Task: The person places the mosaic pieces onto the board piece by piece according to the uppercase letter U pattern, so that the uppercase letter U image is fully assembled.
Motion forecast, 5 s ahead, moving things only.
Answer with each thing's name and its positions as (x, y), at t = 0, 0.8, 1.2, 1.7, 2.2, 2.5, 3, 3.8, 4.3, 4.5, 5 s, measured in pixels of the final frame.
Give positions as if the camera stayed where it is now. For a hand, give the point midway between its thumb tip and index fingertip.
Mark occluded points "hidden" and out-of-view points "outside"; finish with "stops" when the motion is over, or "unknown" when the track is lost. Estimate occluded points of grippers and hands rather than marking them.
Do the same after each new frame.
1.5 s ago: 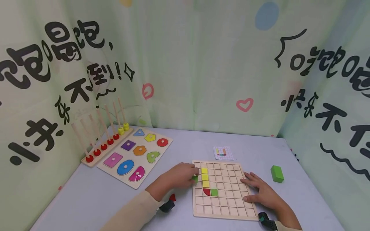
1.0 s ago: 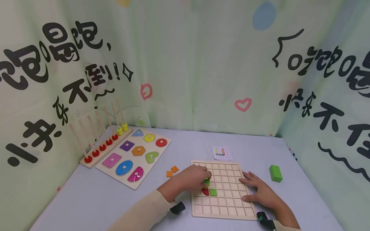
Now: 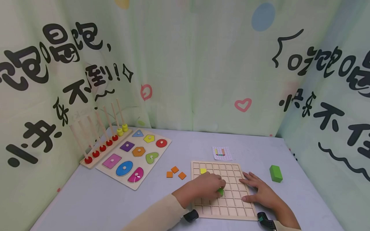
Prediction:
left hand: (226, 190) (228, 192) (228, 192) (218, 190) (198, 187) (187, 193) (179, 201) (178, 199) (180, 198) (179, 198) (180, 195)

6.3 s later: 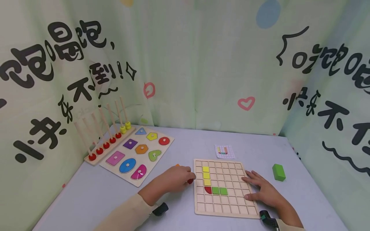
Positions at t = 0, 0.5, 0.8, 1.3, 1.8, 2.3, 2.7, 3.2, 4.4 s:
red quarter-circle tile: (190, 181) (201, 182) (208, 183) (222, 187) (229, 190) stops
left hand: (196, 182) (207, 182) (214, 183) (226, 187) (235, 190) (237, 192) (237, 191) (237, 191) (200, 176)

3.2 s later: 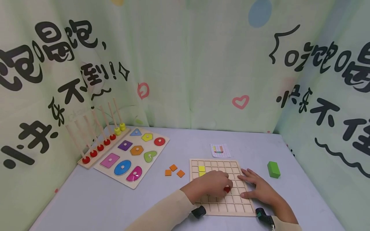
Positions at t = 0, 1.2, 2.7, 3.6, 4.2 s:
orange square tile: (180, 173) hidden (181, 173) (182, 173) (193, 172)
left hand: (233, 190) (196, 175) (186, 173) (188, 172) (199, 172)

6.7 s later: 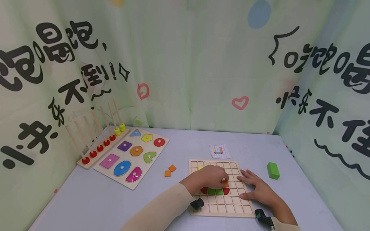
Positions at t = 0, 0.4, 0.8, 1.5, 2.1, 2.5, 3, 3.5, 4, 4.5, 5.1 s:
orange square tile: (168, 173) (168, 173) (168, 173) hidden hidden hidden (167, 173) (167, 174) (170, 175) (179, 173) (196, 172)
left hand: (230, 183) (230, 182) (218, 178) (195, 172) (179, 172) (177, 172) (174, 174) (173, 174) (177, 174) (185, 173) (201, 172)

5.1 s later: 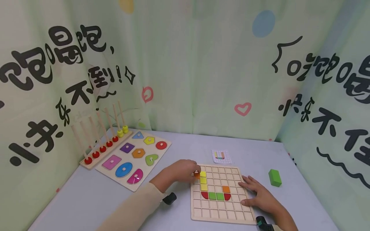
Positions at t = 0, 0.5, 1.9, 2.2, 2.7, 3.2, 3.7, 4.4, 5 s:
orange square tile: (197, 176) (208, 178) (224, 182) stops
left hand: (203, 176) (214, 178) (229, 181) (230, 181) (230, 181) (223, 176) (203, 172) (185, 171) (179, 172)

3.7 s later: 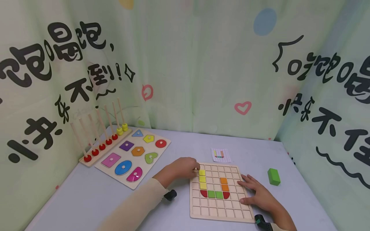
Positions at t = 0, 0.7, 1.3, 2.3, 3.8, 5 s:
orange square tile: hidden hidden (173, 170) (173, 169) (210, 172) hidden
left hand: (202, 171) (184, 170) (179, 170) (180, 170) (216, 172) unknown

